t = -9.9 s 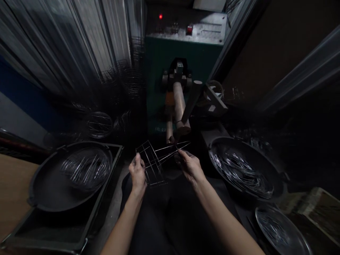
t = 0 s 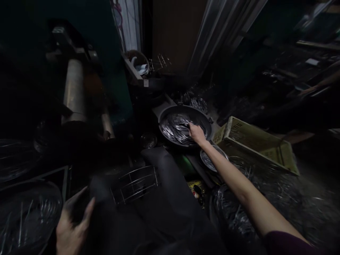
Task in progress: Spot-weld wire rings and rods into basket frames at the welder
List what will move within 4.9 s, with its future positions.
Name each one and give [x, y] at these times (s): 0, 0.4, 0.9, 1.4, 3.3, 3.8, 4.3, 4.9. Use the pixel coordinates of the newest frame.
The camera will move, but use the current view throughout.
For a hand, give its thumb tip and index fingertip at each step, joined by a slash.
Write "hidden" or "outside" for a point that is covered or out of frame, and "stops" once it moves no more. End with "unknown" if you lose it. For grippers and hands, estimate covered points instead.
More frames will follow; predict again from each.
round wire basket frame: [135, 184] [135, 184] [135, 184] [122, 176] hidden [140, 147] [140, 147] [98, 167]
curved steel wire: [187, 127] [158, 129] [132, 139] [118, 144] hidden hidden hidden hidden
curved steel wire: hidden hidden hidden hidden hidden [190, 120] [155, 124] [134, 127]
left hand: [97, 197]/[88, 186] [159, 153]/[166, 152] [124, 178]/[115, 156] [117, 178]/[95, 165] unknown
right hand: [188, 126]/[187, 123] [161, 112]/[157, 120] [128, 142]/[131, 146] [108, 141]/[114, 137] [187, 133]/[189, 132] [188, 124]/[188, 125] [163, 157]/[161, 159] [133, 137]/[130, 133]

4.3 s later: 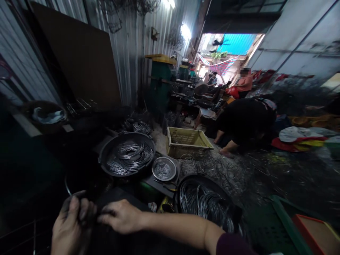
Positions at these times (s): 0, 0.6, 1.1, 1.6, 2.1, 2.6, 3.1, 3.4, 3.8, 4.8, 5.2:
round wire basket frame: [27, 237] outside outside outside outside outside outside outside outside outside outside
curved steel wire: [67, 186] [39, 203] outside outside outside hidden hidden hidden hidden hidden hidden
right hand: [96, 215]/[96, 218] [37, 220]/[35, 215] outside outside outside outside/[44, 254] outside [38, 246]/outside outside outside outside

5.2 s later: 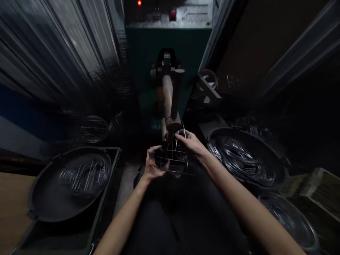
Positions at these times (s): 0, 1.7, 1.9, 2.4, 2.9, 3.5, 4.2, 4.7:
round wire basket frame: [173, 160] [165, 157] [165, 157] [168, 159] [192, 177] outside [185, 252] [179, 230]
left hand: [167, 162]/[160, 147] [155, 151]/[145, 139] unknown
right hand: [173, 134]/[176, 135] [167, 127]/[172, 128] [166, 127]/[171, 127] unknown

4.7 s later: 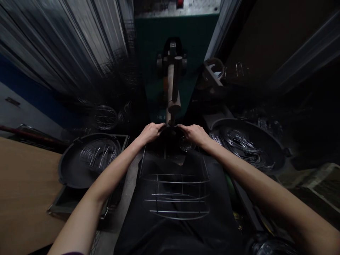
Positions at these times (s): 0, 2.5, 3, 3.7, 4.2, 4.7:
round wire basket frame: [176, 193] [184, 168] [167, 155] [163, 146] [159, 141] [154, 139]
right hand: [182, 131]/[177, 125] [223, 146]/[215, 142] [274, 164]/[275, 163] [266, 186]/[265, 186] [179, 131]/[179, 133] [174, 131]/[176, 132]

